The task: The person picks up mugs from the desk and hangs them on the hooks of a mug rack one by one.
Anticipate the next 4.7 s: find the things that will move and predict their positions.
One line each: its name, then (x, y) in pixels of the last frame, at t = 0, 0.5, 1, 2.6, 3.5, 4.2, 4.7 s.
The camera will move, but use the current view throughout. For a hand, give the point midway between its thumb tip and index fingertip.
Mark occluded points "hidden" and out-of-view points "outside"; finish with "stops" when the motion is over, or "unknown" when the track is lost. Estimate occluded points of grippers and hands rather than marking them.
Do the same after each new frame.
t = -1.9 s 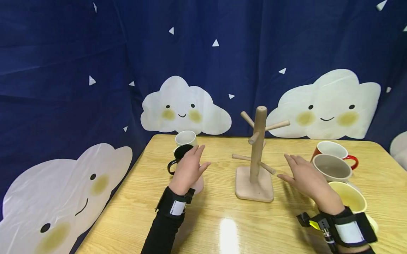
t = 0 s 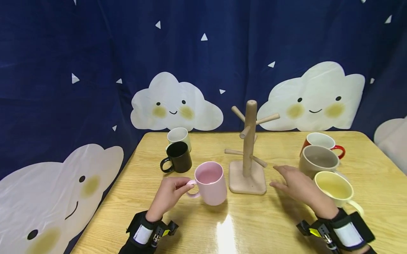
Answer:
pink mug: (211, 184) (236, 197) (244, 206) hidden (268, 177) (262, 178) (263, 176)
left hand: (197, 184) (220, 192) (226, 196) (214, 187) (217, 190) stops
right hand: (274, 175) (274, 181) (263, 190) unknown

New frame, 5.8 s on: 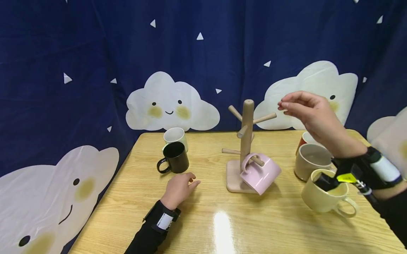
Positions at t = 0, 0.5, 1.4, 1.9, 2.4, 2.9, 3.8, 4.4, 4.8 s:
pink mug: (261, 174) (261, 174) (261, 174) (261, 174) (261, 174) (259, 172) (235, 165) (218, 151) (216, 147)
wooden mug rack: (245, 147) (245, 147) (245, 147) (246, 147) (246, 147) (245, 143) (242, 136) (236, 135) (235, 134)
right hand: (283, 105) (256, 94) (248, 101) (245, 111) (246, 116) (245, 112) (243, 102) (237, 99) (235, 96)

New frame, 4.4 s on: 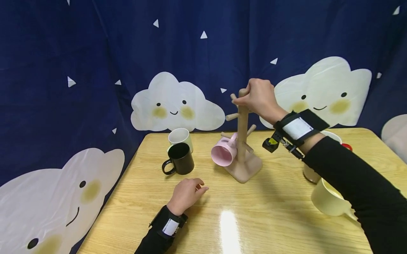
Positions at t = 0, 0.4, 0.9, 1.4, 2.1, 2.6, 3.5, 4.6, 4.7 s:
left hand: (207, 186) (209, 182) (211, 182) (206, 178) (205, 175) (199, 169) (171, 155) (173, 163) (174, 163)
right hand: (242, 99) (240, 96) (238, 100) (268, 97) (269, 161) (273, 161) (272, 166) (268, 170) (268, 170)

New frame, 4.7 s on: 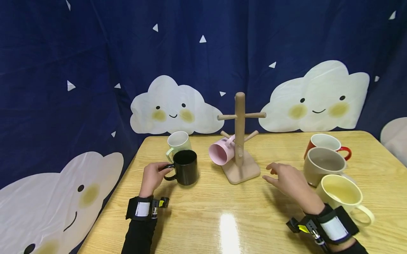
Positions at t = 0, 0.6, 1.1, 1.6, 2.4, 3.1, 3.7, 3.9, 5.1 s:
black mug: (186, 168) (196, 167) (213, 175) (238, 188) (241, 194) (239, 197) (253, 183) (261, 175) (260, 164)
left hand: (174, 166) (181, 165) (198, 170) (221, 180) (224, 186) (220, 183) (205, 174) (205, 175) (208, 177)
right hand: (268, 173) (268, 174) (268, 173) (266, 170) (251, 172) (237, 185) (251, 171) (259, 164) (261, 153)

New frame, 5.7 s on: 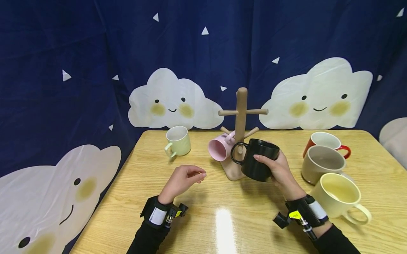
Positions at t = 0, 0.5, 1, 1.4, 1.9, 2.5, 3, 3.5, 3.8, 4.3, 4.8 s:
black mug: (259, 160) (259, 160) (258, 159) (255, 160) (252, 160) (252, 161) (251, 160) (244, 164) stops
right hand: (260, 150) (259, 148) (260, 149) (260, 152) (259, 155) (261, 155) (264, 153) (276, 145) (278, 143) (275, 141) (270, 154)

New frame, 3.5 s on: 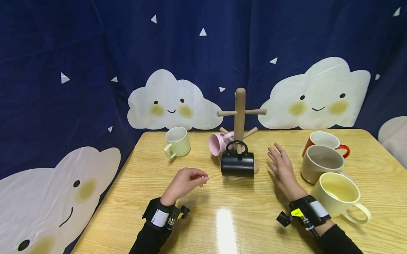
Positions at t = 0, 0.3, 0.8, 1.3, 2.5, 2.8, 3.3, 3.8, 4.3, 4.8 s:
left hand: (210, 178) (210, 178) (209, 178) (206, 176) (196, 173) stops
right hand: (275, 145) (277, 143) (274, 141) (269, 154) (274, 164) stops

